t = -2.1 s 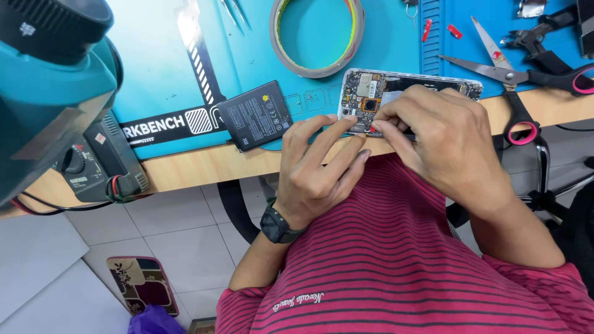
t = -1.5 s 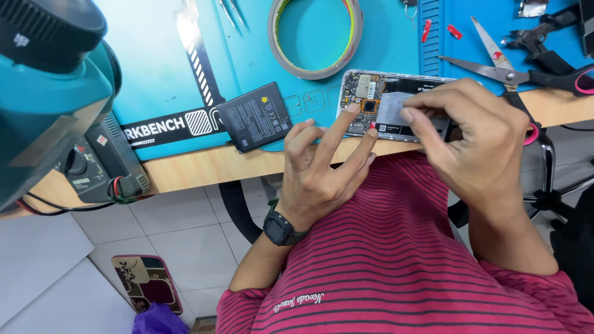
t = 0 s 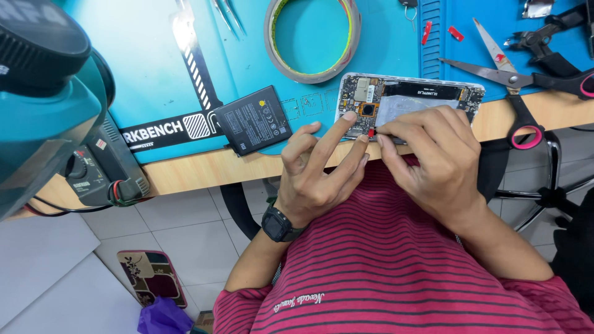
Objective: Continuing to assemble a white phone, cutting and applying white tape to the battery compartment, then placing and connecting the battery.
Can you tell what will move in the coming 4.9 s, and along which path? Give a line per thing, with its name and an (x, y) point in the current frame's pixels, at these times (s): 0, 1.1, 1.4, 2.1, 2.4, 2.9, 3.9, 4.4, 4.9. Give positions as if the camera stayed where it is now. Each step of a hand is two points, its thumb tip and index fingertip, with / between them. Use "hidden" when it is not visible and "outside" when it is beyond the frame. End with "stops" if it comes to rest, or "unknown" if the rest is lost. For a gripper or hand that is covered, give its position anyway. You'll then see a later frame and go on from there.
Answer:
black scissors with pink handle rings: (513, 80) (513, 80) (513, 80) (513, 80) (513, 80) (513, 80) (513, 80) (510, 94) (542, 100)
small red tape piece: (371, 133) (390, 141) (375, 132) (339, 112) (330, 112) (330, 113) (337, 120) (365, 130) (387, 131)
tiny red tape scrap: (499, 58) (499, 58) (499, 58) (490, 60) hidden hidden (395, 59) stops
left hand: (361, 154)/(365, 145) (393, 161)/(384, 140) (391, 151)/(370, 132) (321, 135)/(310, 118) (314, 135)/(301, 120) (315, 136)/(301, 120) (325, 146)/(311, 126) (359, 143)/(334, 127) (382, 145)/(356, 119)
right hand: (382, 132)/(387, 136) (404, 148)/(405, 144) (508, 121)/(519, 109) (504, 48)/(499, 67) (497, 61)/(504, 64) (495, 71)/(514, 67) (431, 53)/(448, 38) (533, 142)/(573, 92) (549, 159)/(585, 120)

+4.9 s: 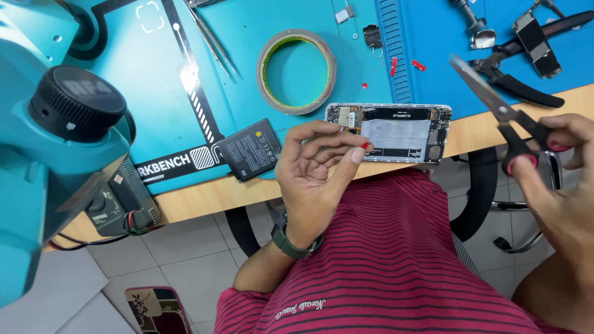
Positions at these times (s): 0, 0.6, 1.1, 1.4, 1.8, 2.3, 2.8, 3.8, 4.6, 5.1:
black scissors with pink handle rings: (503, 110) (429, 170) (427, 171) (426, 171) (517, 93) (494, 75) (476, 79) stops
small red tape piece: (365, 146) (413, 167) (407, 167) (404, 165) (392, 132) (325, 136) (368, 152) (360, 150) stops
left hand: (362, 158)/(337, 137) (403, 180)/(373, 139) (405, 180)/(364, 141) (405, 178)/(355, 150) (358, 151)/(344, 133) (291, 168)/(286, 150) (332, 186)/(333, 159) (343, 173)/(340, 167) stops
right hand: (524, 162)/(547, 125) (409, 218)/(446, 160) (405, 219)/(439, 167) (404, 214)/(440, 170) (476, 134)/(549, 107) (491, 141)/(542, 107) (380, 158)/(381, 142) (368, 148)/(369, 144) (371, 145)/(371, 147) (366, 146)/(371, 149)

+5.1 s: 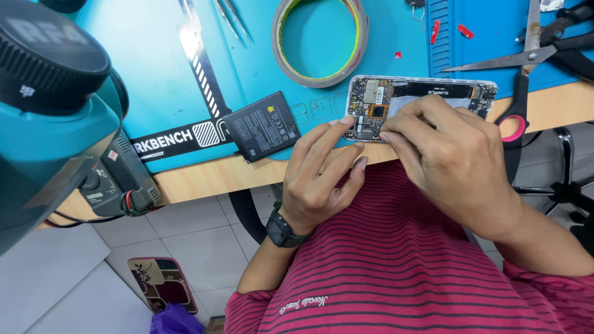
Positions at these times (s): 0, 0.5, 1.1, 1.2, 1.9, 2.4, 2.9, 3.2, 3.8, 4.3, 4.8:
long red tape strip: (435, 32) (435, 32) (435, 32) (435, 32) (435, 32) (435, 32) (435, 32) (438, 30) (416, 135) (421, 138) (391, 125)
left hand: (362, 161)/(360, 151) (362, 160)/(360, 151) (370, 160)/(375, 148) (375, 159)/(379, 143) (379, 138)/(368, 155) (373, 155)/(381, 141) (374, 151)/(380, 136) (363, 147)/(369, 137) (408, 170)/(396, 139) (410, 156)/(384, 135) (372, 141)/(349, 128)
right hand: (388, 130)/(394, 134) (388, 130)/(391, 131) (464, 98)/(480, 102) (478, 97)/(490, 102) (484, 96)/(498, 104) (486, 98)/(498, 106) (452, 55)/(462, 39) (432, 43)/(438, 16) (415, 150)/(427, 140) (518, 102)/(540, 78) (523, 115)/outside

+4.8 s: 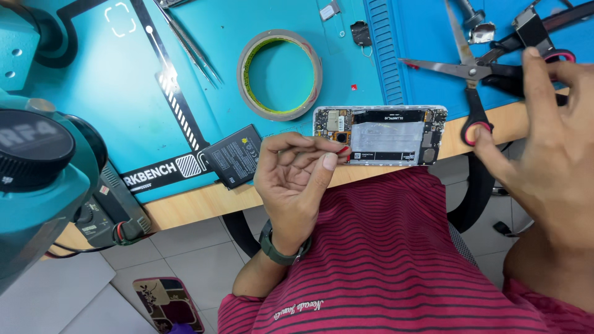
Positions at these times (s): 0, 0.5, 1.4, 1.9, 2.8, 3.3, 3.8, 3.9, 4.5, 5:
black scissors with pink handle rings: (472, 72) (555, 143) (434, 175) (430, 175) (416, 183) (415, 181) (467, 135) (504, 92) (496, 66) (489, 67)
long red tape strip: (343, 150) (347, 149) (420, 169) (415, 167) (398, 176) (395, 170) (383, 164) (374, 147) (332, 141) (372, 153)
left hand: (334, 163)/(311, 152) (341, 163)/(314, 146) (403, 182)/(369, 134) (401, 181)/(354, 124) (382, 188)/(338, 136) (382, 186)/(334, 136) (354, 167)/(329, 129) (327, 158)/(323, 127) (290, 173)/(291, 142) (332, 219)/(332, 151)
right hand: (480, 126)/(531, 57) (480, 178)/(499, 130) (412, 247)/(427, 176) (409, 235)/(433, 184) (399, 242)/(424, 184) (399, 238)/(431, 194) (432, 189)/(493, 128) (463, 138)/(536, 83) (494, 133)/(516, 93) (375, 158)/(382, 147)

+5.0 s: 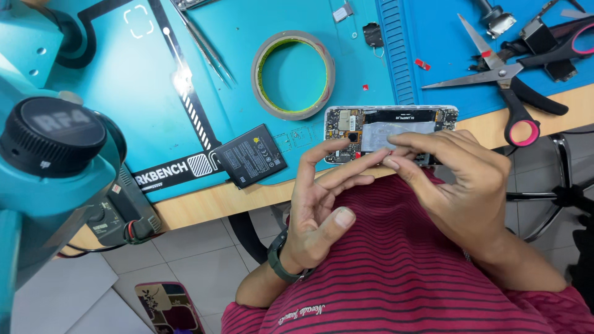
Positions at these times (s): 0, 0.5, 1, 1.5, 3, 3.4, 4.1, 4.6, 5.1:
long red tape strip: (390, 152) (393, 124) (364, 115) (362, 114) hidden hidden hidden hidden hidden
short red tape strip: (422, 64) (422, 64) (422, 64) (422, 64) (422, 64) (422, 64) (421, 58) (388, 141) (384, 148)
left hand: (351, 216)/(348, 151) (361, 190)/(322, 149) (357, 165)/(345, 149) (358, 166)/(346, 149) (387, 160)/(363, 122) (379, 154)/(364, 115) (385, 163)/(364, 115) (383, 153)/(371, 122) (376, 147)/(352, 127)
right hand: (390, 158)/(397, 148) (401, 127)/(400, 126) (369, 114)/(377, 113) (364, 112)/(375, 113) (416, 96)/(426, 97) (423, 95)/(432, 96) (420, 66)/(425, 63) (391, 141)/(394, 140) (394, 151)/(394, 147)

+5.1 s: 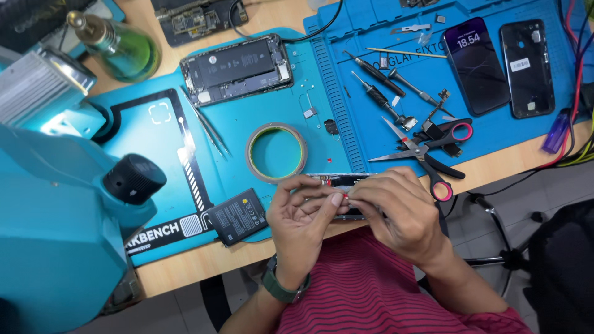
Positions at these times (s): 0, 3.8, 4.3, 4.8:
black scissors with pink handle rings: (419, 151) (373, 193) (367, 187) (370, 189)
right hand: (353, 203)/(353, 200) (382, 232)/(383, 196) (372, 228)/(375, 192) (376, 228)/(379, 196)

